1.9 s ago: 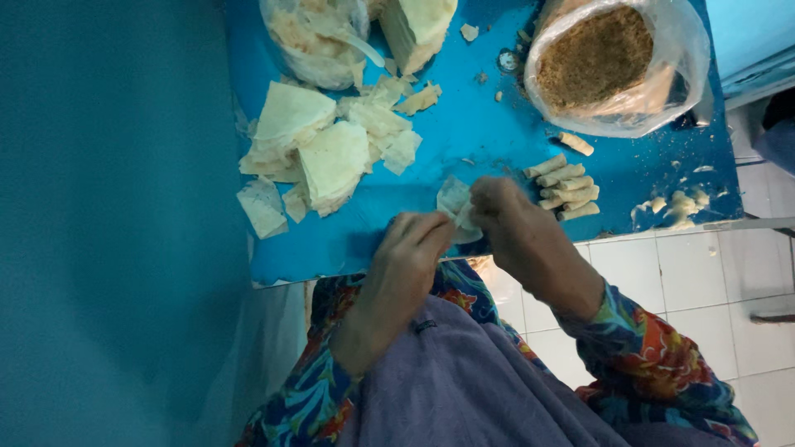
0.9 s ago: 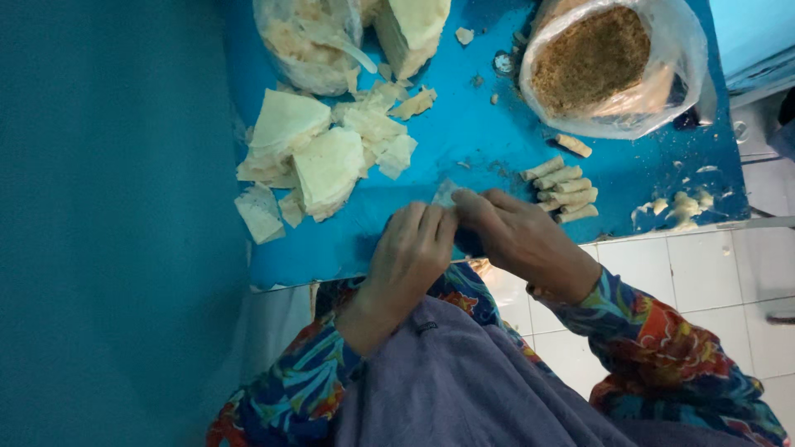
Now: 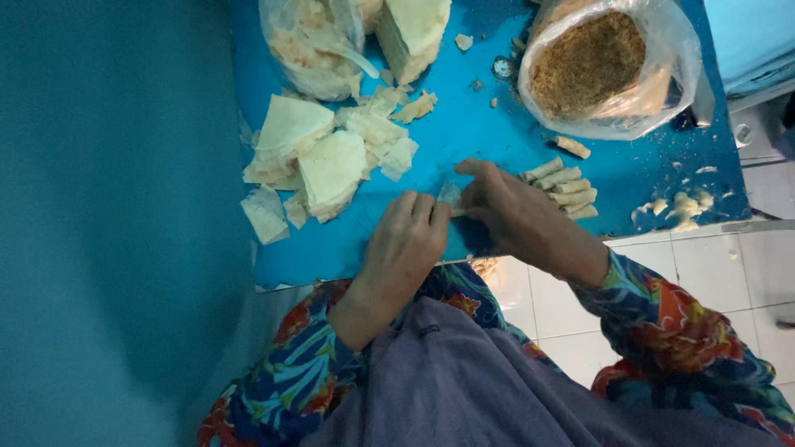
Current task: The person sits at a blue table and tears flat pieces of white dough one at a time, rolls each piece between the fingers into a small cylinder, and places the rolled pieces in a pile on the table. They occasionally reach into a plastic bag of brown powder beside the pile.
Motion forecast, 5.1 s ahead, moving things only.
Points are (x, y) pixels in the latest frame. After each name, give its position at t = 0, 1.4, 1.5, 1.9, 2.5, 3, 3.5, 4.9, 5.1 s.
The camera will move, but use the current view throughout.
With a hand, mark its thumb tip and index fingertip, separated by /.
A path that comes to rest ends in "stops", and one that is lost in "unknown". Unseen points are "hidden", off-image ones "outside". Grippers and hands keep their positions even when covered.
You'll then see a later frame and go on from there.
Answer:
thin dough wrapper with filling: (452, 202) (552, 153) (560, 149) stops
thin stack of dough wrappers: hidden (340, 154) (343, 154) (342, 152) (481, 99) (433, 199) (443, 208) (344, 220) (344, 220)
left hand: (433, 222)/(434, 216) (315, 161)/(312, 163) (324, 159)/(320, 160) (329, 170)/(310, 152) (334, 176)/(326, 152) (395, 205)/(423, 175) (420, 208)/(434, 181) (456, 265)/(458, 244) (435, 263)/(436, 246)
right hand: (471, 230)/(461, 174) (520, 177)/(519, 113) (448, 186)/(448, 121) (392, 130)/(396, 63) (490, 107)/(515, 34) (445, 232)/(465, 158) (460, 217)/(482, 162) (678, 263)/(646, 226) (690, 253)/(654, 239)

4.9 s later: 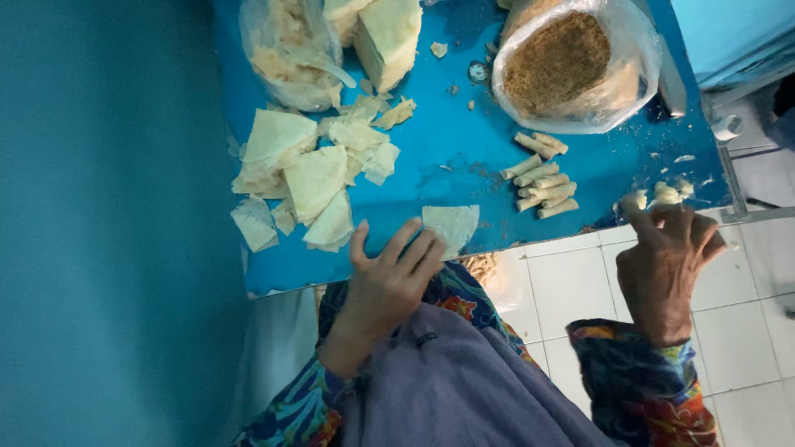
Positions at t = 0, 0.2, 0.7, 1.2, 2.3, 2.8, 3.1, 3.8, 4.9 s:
thin dough wrapper: (450, 228) (449, 231) (441, 234) stops
left hand: (441, 261)/(442, 241) (421, 260)/(420, 243) (427, 267)/(420, 253) stops
right hand: (660, 249)/(626, 214) (667, 238)/(631, 225) (661, 234)/(628, 218) (454, 228)/(421, 202) (667, 244)/(634, 205) (655, 249)/(621, 215) (594, 234)/(551, 218) (481, 246)/(431, 223) (565, 115)/(558, 99)

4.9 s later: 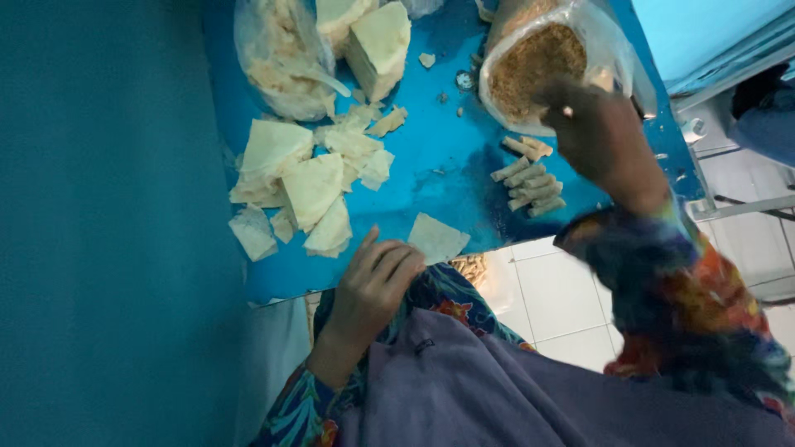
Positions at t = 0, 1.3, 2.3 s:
right hand: (550, 117)/(543, 102) (430, 260)/(422, 248) (469, 241)/(448, 204)

